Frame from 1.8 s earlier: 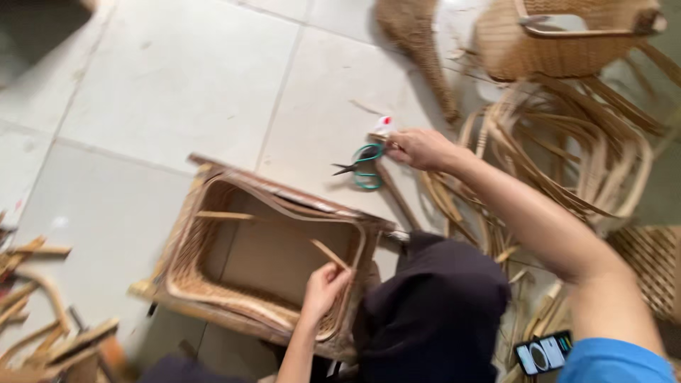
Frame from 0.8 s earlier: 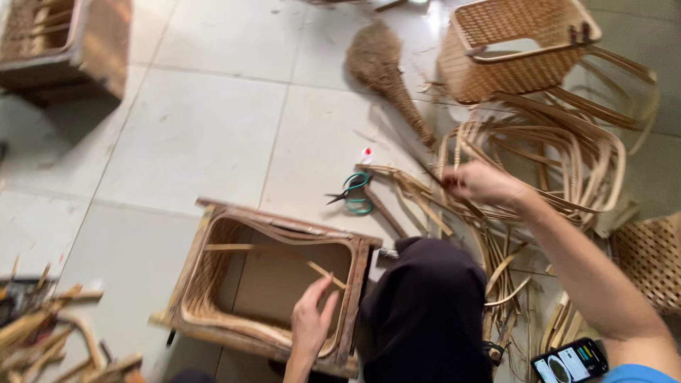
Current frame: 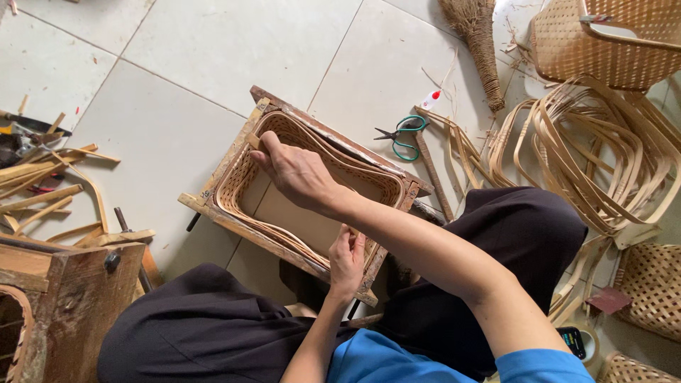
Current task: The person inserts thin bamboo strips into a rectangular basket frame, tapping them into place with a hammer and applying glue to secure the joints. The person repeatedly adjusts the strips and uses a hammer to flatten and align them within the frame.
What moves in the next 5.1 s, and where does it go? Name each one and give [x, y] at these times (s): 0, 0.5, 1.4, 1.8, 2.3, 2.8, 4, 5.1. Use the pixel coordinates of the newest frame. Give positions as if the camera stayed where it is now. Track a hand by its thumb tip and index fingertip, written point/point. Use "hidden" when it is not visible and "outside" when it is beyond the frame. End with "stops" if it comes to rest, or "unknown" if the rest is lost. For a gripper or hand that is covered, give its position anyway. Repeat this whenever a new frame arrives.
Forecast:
wooden frame with woven basket: [309, 197] [309, 197] [309, 197] [317, 177] [305, 137] [318, 111] [300, 136] [314, 118]
long pale bamboo strip: [303, 189] [306, 184] [320, 183] [311, 129] stops
white glue bottle with red cap: [430, 101] [430, 101] [430, 101] [430, 101] [430, 101] [430, 101] [427, 50] [470, 92]
left hand: [361, 232]/[358, 224] [360, 222]/[359, 216] [348, 190]/[342, 187] [307, 190]/[303, 175] [102, 198]/[104, 185] [243, 165]/[248, 165] [234, 180]/[237, 173] [326, 196]/[330, 160]
right hand: [254, 154]/[271, 153] [263, 150]/[266, 146] [256, 168]/[247, 140] [335, 278]/[326, 256] [358, 208]/[334, 188] [342, 157]/[330, 144] [417, 23]/[421, 18] [453, 74]/[459, 67]

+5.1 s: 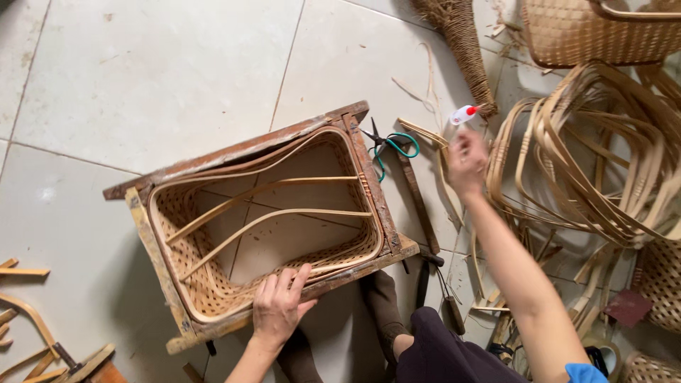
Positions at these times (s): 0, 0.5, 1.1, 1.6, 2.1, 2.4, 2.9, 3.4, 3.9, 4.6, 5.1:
wooden-handled hammer: [415, 194] [427, 179] [459, 252] [452, 265] [436, 286] [439, 283] [364, 224] [224, 203] [285, 282] [336, 210] [402, 184]
left hand: [311, 305]/[306, 264] [327, 311]/[318, 275] [329, 312]/[319, 278] [330, 313]/[320, 280] [331, 313]/[322, 283] [331, 312]/[321, 281] [321, 279]/[324, 262] [337, 291]/[320, 263] [342, 285]/[315, 253] [330, 300]/[319, 270] [334, 321]/[325, 286]
right hand: [447, 126]/[455, 114] [410, 179]/[423, 167] [448, 222]/[431, 237] [444, 277]/[443, 271] [426, 301]/[427, 279] [430, 294]/[430, 271] [361, 241]/[346, 219] [210, 211]/[199, 193] [272, 299]/[247, 292] [342, 206]/[332, 186] [390, 176]/[398, 152]

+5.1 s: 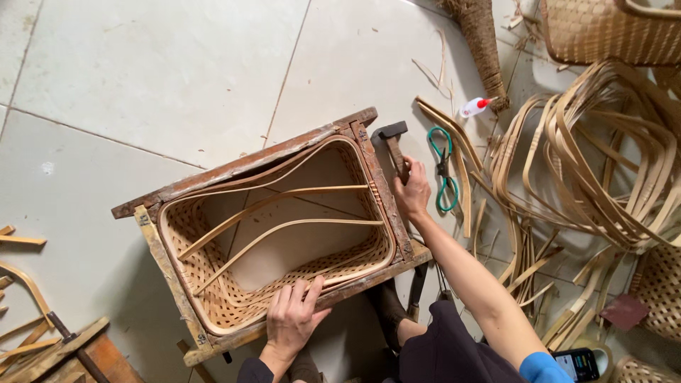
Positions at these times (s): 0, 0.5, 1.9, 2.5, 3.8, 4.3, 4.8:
short bamboo strip: [452, 138] [455, 134] [364, 263] [348, 221] [355, 211] [350, 213] [341, 211]
left hand: [325, 311]/[319, 275] [339, 309]/[333, 277] [340, 304]/[335, 279] [345, 300]/[333, 276] [291, 164]/[286, 161] [291, 159]/[284, 160] [263, 185]/[252, 172]
right hand: [392, 167]/[402, 143] [424, 113]/[432, 93] [371, 276]/[371, 267] [326, 141]/[318, 156] [325, 156]/[334, 161] [323, 162]/[325, 168] [407, 118]/[407, 117]

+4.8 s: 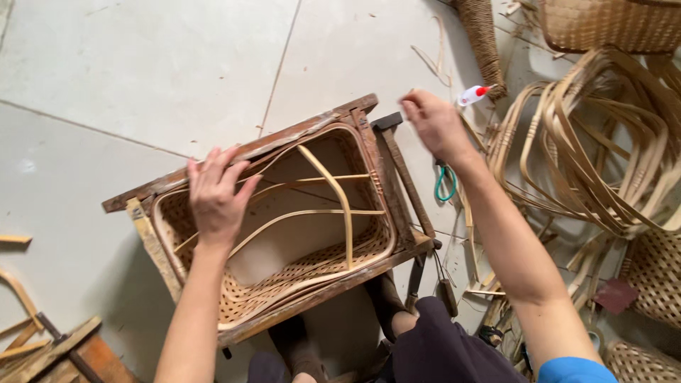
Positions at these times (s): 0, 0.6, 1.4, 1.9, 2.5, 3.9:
short bamboo strip: [340, 197] [340, 197] [340, 197] [342, 206] [451, 202] [442, 230]
wooden-handled hammer: [405, 176] [418, 169] [416, 180] stops
wooden-handled knife: [444, 289] [444, 289] [444, 289] [444, 289] [444, 289] [382, 92]
left hand: [259, 176]/[247, 162] [259, 181]/[249, 168] [271, 167]/[261, 156] [276, 162]/[268, 152] [275, 171]/[266, 157] [279, 170]/[271, 155]
right hand: [404, 106]/[403, 105] [409, 188]/[414, 161] [441, 212]/[440, 207] [304, 154]/[311, 154] [419, 139]/[428, 142] [326, 128]/[321, 122]

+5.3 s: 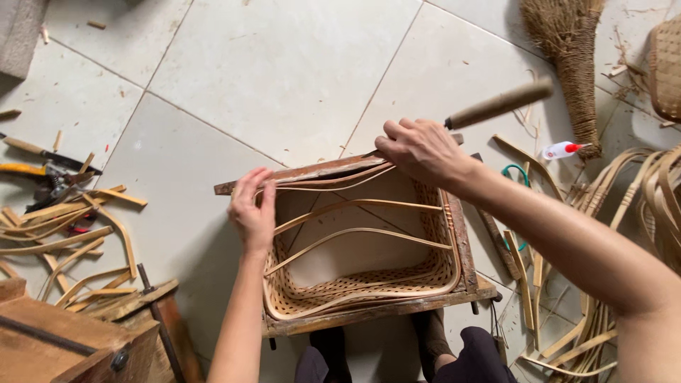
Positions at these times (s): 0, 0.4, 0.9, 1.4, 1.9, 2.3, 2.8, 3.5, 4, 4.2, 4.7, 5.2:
short bamboo strip: [519, 279] [519, 279] [519, 279] [519, 279] [519, 279] [519, 279] [531, 284] [434, 229] [419, 237] stops
wooden-handled knife: [468, 115] [396, 157] [495, 258] [484, 316] stops
left hand: [274, 180]/[271, 170] [261, 191]/[264, 179] [348, 254]/[353, 243] [327, 183]/[326, 180] [325, 181]/[324, 176] [392, 322]/[381, 283] [386, 331]/[382, 296] [390, 327]/[385, 299] [402, 317]/[384, 284] [370, 194]/[362, 173] [366, 185]/[359, 176] [364, 181]/[359, 179]
right hand: [382, 152]/[393, 147] [343, 154]/[348, 148] [477, 214]/[476, 220] [471, 194]/[471, 190] [371, 194]/[352, 156] [488, 169]/[490, 160] [502, 239]/[514, 232] [426, 172]/[414, 175] [407, 175]/[405, 183] [399, 176]/[401, 187] stops

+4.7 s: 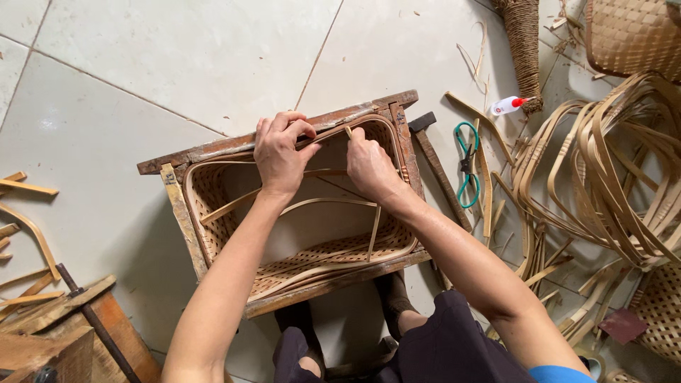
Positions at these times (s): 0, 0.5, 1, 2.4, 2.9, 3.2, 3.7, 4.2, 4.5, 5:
short curved bamboo strip: [487, 120] [487, 120] [487, 120] [487, 120] [484, 122] [463, 106] [345, 188] [341, 206] stops
left hand: [318, 147]/[310, 137] [316, 143]/[311, 141] [316, 140]/[310, 139] [284, 148]/[277, 146] [323, 263]/[312, 240] [325, 294]/[317, 259] [322, 278]/[325, 260] [328, 288]/[322, 272] [294, 161]/[287, 142] [285, 145]/[282, 138]
right hand: [352, 139]/[356, 145] [356, 139]/[356, 149] [347, 144]/[347, 148] [296, 136]/[292, 106] [439, 88]/[450, 68] [442, 66]/[447, 76] [332, 121]/[325, 125] [328, 143]/[325, 148] [324, 143]/[327, 148] [311, 152]/[314, 150]

